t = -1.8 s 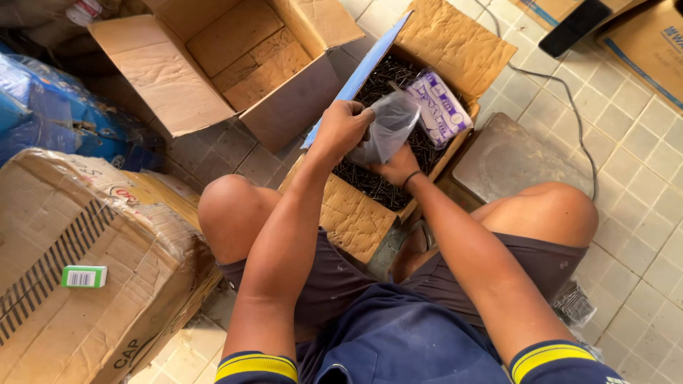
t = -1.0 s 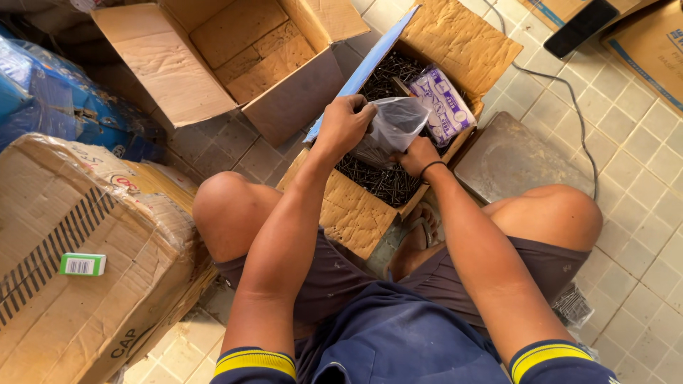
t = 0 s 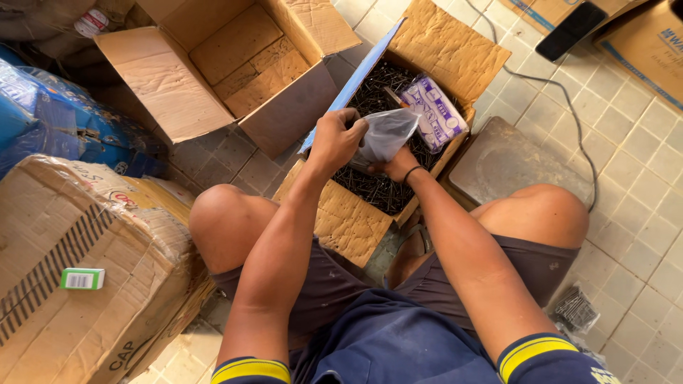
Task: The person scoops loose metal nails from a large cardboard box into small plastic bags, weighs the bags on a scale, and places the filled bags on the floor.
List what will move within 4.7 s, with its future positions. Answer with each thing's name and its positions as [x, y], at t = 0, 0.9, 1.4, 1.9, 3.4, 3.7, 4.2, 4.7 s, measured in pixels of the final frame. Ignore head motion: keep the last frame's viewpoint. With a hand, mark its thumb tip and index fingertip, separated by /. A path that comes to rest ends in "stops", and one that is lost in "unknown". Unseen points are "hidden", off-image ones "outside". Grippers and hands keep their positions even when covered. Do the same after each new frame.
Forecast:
clear plastic bag of nails: [383, 140] [382, 143] [384, 135] [375, 131] [382, 129] [374, 128] [384, 125] [381, 119]
left hand: [367, 123]/[367, 143] [357, 126]/[360, 140] [353, 101]/[354, 115] [354, 115]/[350, 115] [379, 161]/[361, 123] [385, 144]/[374, 119] [381, 130]/[377, 119] [391, 101]/[383, 96]
right hand: [357, 172]/[371, 145] [392, 123]/[410, 132] [397, 102]/[413, 117] [391, 135]/[405, 94] [380, 143]/[383, 143] [380, 148]/[378, 144] [387, 124]/[393, 124] [370, 126]/[402, 110]

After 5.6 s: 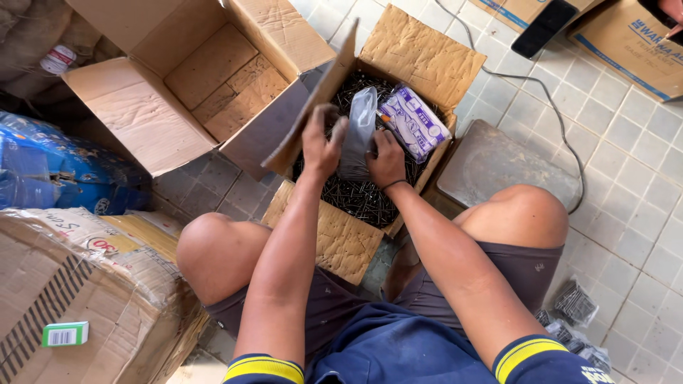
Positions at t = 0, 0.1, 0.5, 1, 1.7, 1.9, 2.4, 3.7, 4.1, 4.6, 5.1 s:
clear plastic bag of nails: [357, 139] [360, 135] [354, 132] [356, 144] [355, 154] [357, 157] [363, 164] stops
left hand: [353, 115]/[342, 104] [369, 150]/[347, 119] [351, 146]/[356, 136] [350, 138]/[350, 139] [362, 158]/[367, 160] [359, 157]/[355, 144] [362, 155]/[361, 153] [362, 155]/[372, 148] [364, 159]/[371, 155] stops
right hand: [367, 149]/[371, 144] [370, 149]/[373, 140] [350, 152]/[347, 146] [349, 153]/[360, 142] [355, 140]/[359, 141] [355, 141]/[359, 144] [355, 145]/[360, 148] [358, 153]/[362, 159] [357, 165]/[359, 150] [373, 152]/[357, 151] [358, 155]/[361, 157]

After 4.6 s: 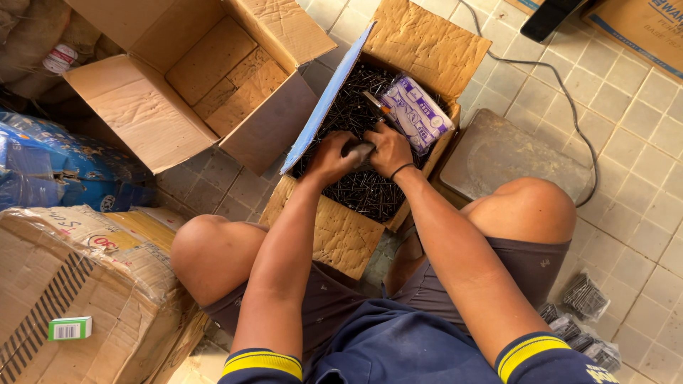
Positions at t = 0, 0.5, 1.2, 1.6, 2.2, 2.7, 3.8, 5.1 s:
left hand: [368, 156]/[364, 150] [364, 155]/[368, 146] [358, 153]/[363, 151] [355, 157]/[362, 143] [355, 159]/[362, 137] [354, 157]/[365, 145] [361, 155]/[368, 149] [359, 155]/[363, 146]
right hand: [372, 144]/[356, 143] [356, 147]/[360, 149] [367, 150]/[356, 144] [359, 153]/[356, 152] [355, 162]/[359, 155] [351, 155]/[355, 149] [369, 153]/[366, 152] [379, 113]/[380, 102]

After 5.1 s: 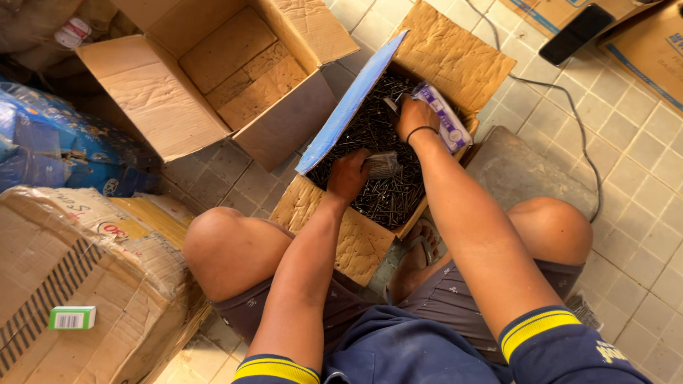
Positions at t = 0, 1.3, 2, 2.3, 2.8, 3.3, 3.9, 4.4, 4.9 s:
small metal stapler: [394, 107] [404, 143] [396, 152] [394, 148] [391, 148] [396, 143] [396, 138] [391, 145] [382, 145]
right hand: [397, 121]/[399, 109] [387, 152]/[397, 137] [378, 165]/[381, 144] [375, 161]/[379, 149] [377, 156]/[381, 153] [377, 155]/[380, 149] [379, 146]/[379, 145] [373, 154]/[379, 153] [369, 154]/[375, 147]

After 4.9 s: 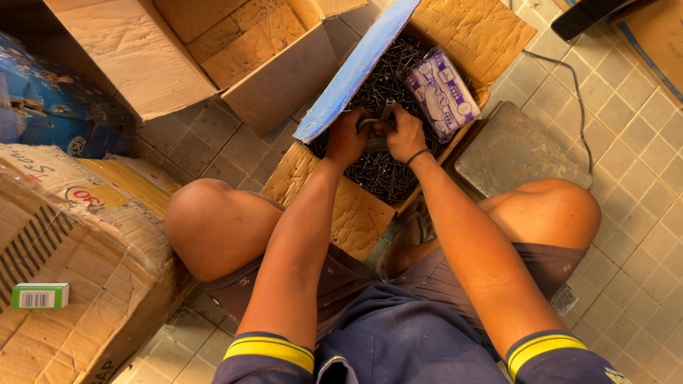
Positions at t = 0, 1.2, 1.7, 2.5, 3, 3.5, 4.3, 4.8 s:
small metal stapler: [386, 114] [433, 89] [372, 129] [381, 120] [380, 123] [383, 120] [400, 101] [394, 109]
left hand: [378, 121]/[381, 120] [362, 123]/[369, 108] [378, 125]/[381, 110] [375, 128]/[379, 111] [375, 122]/[377, 116] [378, 123]/[378, 118] [374, 122]/[377, 117] [376, 123]/[373, 122]
right hand: [372, 124]/[379, 117] [413, 83]/[418, 75] [368, 136]/[365, 127] [372, 125]/[371, 115] [372, 130]/[371, 117] [372, 126]/[373, 120] [383, 97]/[394, 106] [384, 113]/[390, 113]

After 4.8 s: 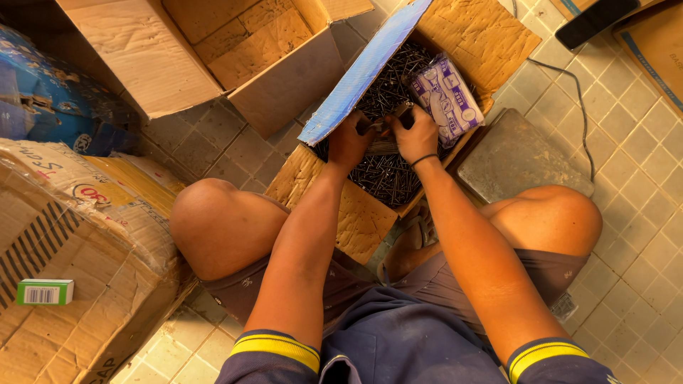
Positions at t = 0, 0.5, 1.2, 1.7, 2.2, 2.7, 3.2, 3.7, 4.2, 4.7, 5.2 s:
clear plastic bag of nails: [382, 141] [378, 141] [374, 141] [372, 141] [373, 140] [373, 137] [386, 134] [392, 136] [394, 122] [404, 112] [378, 109]
small metal stapler: [398, 114] [389, 118] [384, 118] [380, 116] [380, 117] [379, 112] [424, 91] [430, 97] [442, 97] stops
left hand: [380, 127]/[377, 126] [381, 123]/[383, 115] [379, 121]/[378, 117] [376, 121]/[379, 115] [383, 129]/[389, 110] [378, 123]/[384, 107] [399, 158]/[384, 114] [386, 158]/[389, 126] [407, 135]/[382, 113] [370, 85]/[360, 100] [381, 84]/[398, 94]
right hand: [389, 117]/[395, 117] [374, 125]/[381, 120] [369, 128]/[378, 114] [363, 123]/[369, 117] [364, 126]/[370, 119] [364, 123]/[370, 112] [407, 94]/[422, 90] [419, 98]/[434, 96] [439, 103]/[392, 105] [406, 101]/[395, 110] [375, 99]/[389, 101]

